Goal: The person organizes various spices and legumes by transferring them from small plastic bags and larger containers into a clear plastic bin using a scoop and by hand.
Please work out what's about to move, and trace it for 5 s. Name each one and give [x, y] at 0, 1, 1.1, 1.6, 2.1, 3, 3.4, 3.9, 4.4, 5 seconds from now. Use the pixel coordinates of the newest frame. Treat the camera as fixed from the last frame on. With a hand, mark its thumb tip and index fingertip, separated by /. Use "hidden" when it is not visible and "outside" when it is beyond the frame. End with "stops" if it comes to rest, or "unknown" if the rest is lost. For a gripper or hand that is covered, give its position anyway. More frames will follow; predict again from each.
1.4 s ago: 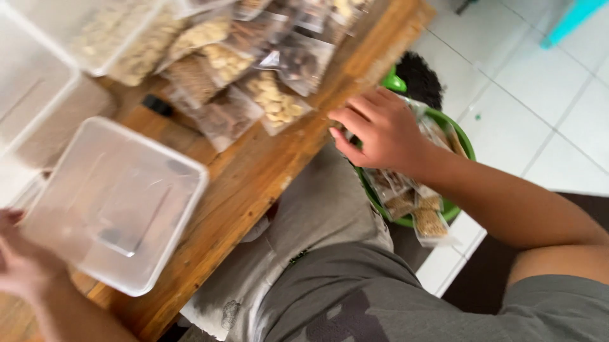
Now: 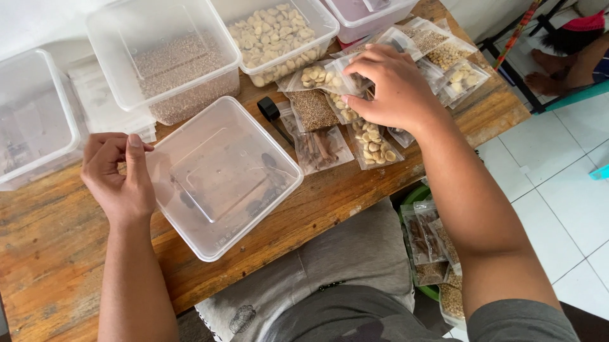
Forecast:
clear plastic container of pale nuts: [274, 34] [269, 24] [270, 24] [274, 15] [260, 6] [110, 121] [86, 132] [87, 137] [139, 136] [148, 138]
nearly empty clear container with a few dark seeds: [224, 177] [224, 177] [224, 177] [224, 177] [224, 177] [224, 177] [239, 201] [325, 48] [279, 6] [271, 19]
left hand: [133, 135]/[149, 151] [131, 133]/[146, 148] [129, 131]/[145, 147] [129, 131]/[146, 149] [109, 138]/[123, 137] outside/[15, 116] outside/[19, 137] outside/[26, 127] [41, 166]/[70, 114] [57, 165]/[73, 113]
right hand: [346, 99]/[344, 76] [285, 60]/[274, 51] [298, 58]/[273, 33] [296, 48]/[269, 41] [289, 23]/[271, 30] [248, 229]/[233, 204] [289, 212]/[293, 214] [384, 63]/[389, 81] [320, 12]/[314, 18] [313, 40]/[294, 39]

